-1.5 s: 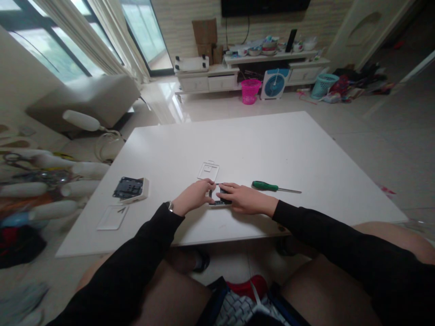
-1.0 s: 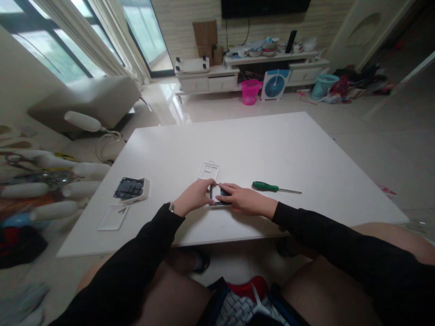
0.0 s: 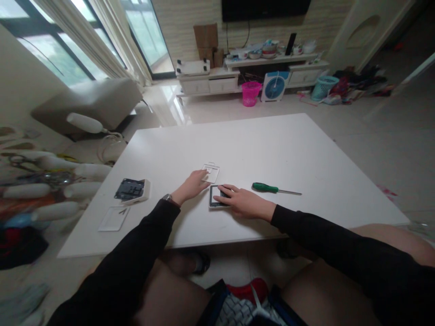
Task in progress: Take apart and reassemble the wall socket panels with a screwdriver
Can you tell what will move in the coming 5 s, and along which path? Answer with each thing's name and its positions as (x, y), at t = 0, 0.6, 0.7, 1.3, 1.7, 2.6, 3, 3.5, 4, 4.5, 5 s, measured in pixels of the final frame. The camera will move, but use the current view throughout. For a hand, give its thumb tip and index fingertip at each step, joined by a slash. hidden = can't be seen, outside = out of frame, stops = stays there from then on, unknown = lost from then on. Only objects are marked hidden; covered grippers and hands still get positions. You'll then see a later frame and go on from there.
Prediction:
white rocker button: (212, 171) (209, 175) (208, 175) (208, 178) (209, 178) (221, 190) (217, 195) stops
left hand: (207, 184)/(209, 174) (205, 184)/(209, 180) (205, 184)/(209, 180) (206, 185)/(207, 186) (204, 179)/(205, 177) (224, 200)/(217, 188) (215, 206)/(218, 194) (214, 204)/(219, 197) stops
right hand: (233, 209)/(215, 198) (232, 209)/(215, 199) (232, 209)/(215, 199) (232, 209)/(215, 199) (231, 206)/(216, 197) (224, 198)/(223, 188) (226, 203)/(223, 196) (227, 203)/(227, 199) stops

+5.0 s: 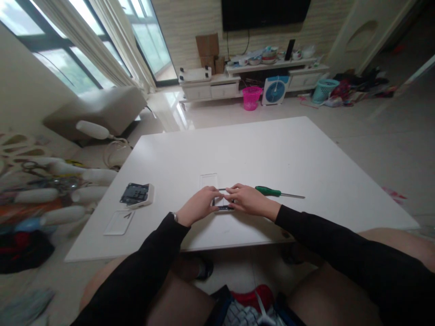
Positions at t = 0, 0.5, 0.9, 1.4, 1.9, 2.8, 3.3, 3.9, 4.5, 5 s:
right hand: (229, 205)/(227, 204) (228, 205)/(225, 204) (228, 206)/(226, 206) (237, 207)/(225, 205) (242, 208)/(222, 202) (247, 207)/(227, 202) (248, 206)/(226, 202) (245, 207)/(226, 201) stops

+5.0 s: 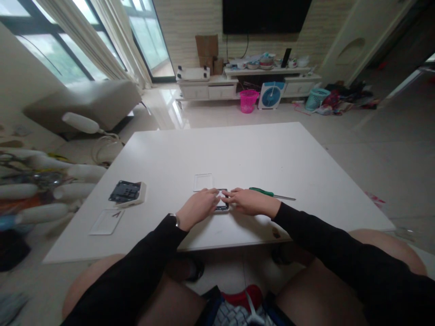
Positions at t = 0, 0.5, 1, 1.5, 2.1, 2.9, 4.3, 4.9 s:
white square cover frame: (204, 182) (204, 182) (204, 182) (204, 182) (204, 182) (204, 181) (215, 190) (219, 203)
left hand: (217, 202)/(219, 204) (212, 206)/(215, 201) (210, 205)/(216, 198) (206, 205)/(213, 194) (204, 213)/(215, 207) (204, 197)/(209, 189) (207, 181)/(205, 186) (217, 189)/(215, 196)
right hand: (236, 206)/(220, 205) (231, 208)/(221, 206) (232, 210)/(220, 207) (232, 209)/(220, 207) (234, 209)/(221, 207) (236, 208)/(220, 205) (233, 195)/(228, 184) (229, 214)/(218, 188)

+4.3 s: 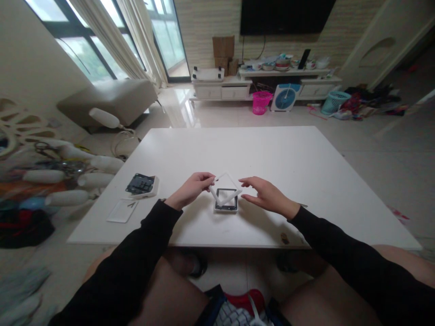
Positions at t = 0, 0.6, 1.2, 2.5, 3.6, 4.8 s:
white square cover frame: (226, 189) (230, 202) (231, 197) (227, 199) stops
left hand: (219, 180)/(216, 184) (228, 188)/(225, 195) (227, 205)/(229, 188) (219, 211)/(222, 194) (218, 212)/(223, 194) (218, 212)/(224, 190)
right hand: (243, 196)/(238, 184) (239, 214)/(229, 187) (236, 206)/(236, 191) (233, 210)/(231, 193) (233, 210)/(230, 192) (233, 211)/(227, 191)

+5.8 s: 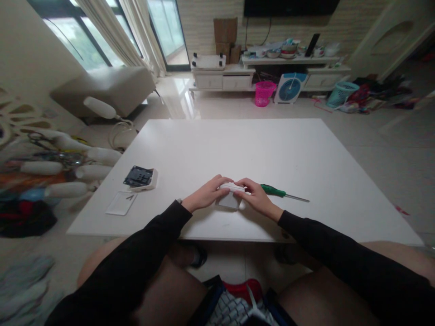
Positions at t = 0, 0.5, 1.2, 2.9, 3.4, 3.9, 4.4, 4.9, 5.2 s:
switch unit with dark plate and white box: (230, 195) (233, 199) (234, 196) (358, 182) stops
white square cover frame: (230, 197) (233, 200) (234, 197) (363, 178) stops
black socket module: (138, 176) (138, 176) (138, 176) (138, 176) (138, 176) (141, 171) (147, 170) (213, 188) (217, 189)
cream plastic back box: (148, 183) (148, 183) (148, 183) (148, 183) (148, 183) (148, 178) (152, 178) (212, 197) (216, 199)
left hand: (231, 189)/(235, 184) (232, 188)/(237, 186) (232, 183)/(234, 186) (231, 180)/(231, 179) (218, 185)/(220, 180) (154, 177)/(132, 162) (157, 180)/(143, 162) (211, 203)/(219, 176) (216, 205)/(221, 183)
right hand: (235, 192)/(234, 186) (237, 189)/(237, 190) (236, 185)/(237, 186) (354, 190)/(355, 171) (327, 183)/(323, 157) (285, 190)/(277, 171) (291, 188)/(283, 172) (287, 194)/(279, 183) (285, 199)/(277, 192)

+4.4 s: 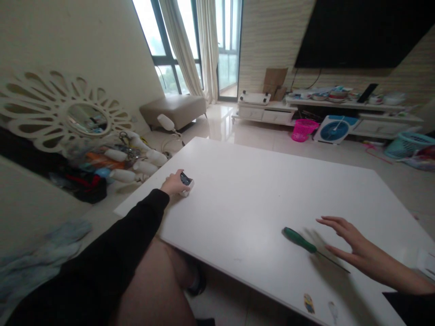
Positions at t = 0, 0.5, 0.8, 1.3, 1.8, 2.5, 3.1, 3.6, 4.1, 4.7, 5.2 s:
black socket module: (184, 179) (235, 214) (239, 217) (239, 216) (239, 218) (234, 193) (227, 194) (225, 196) (230, 211) (230, 217) (231, 218)
cream plastic back box: (186, 187) (235, 225) (239, 228) (237, 229) (238, 225) stops
left hand: (188, 190)/(183, 171) (230, 229)/(243, 204) (233, 233)/(244, 211) (238, 230)/(245, 211) (235, 224)/(244, 214) (236, 194)/(233, 187) (225, 184)/(233, 178) (228, 195)/(237, 184) (226, 217)/(247, 206) (226, 225)/(244, 213) (226, 226)/(243, 214)
right hand: (325, 245)/(316, 221) (319, 251)/(310, 233) (316, 256)/(306, 244) (313, 259)/(306, 251) (313, 259)/(305, 252) stops

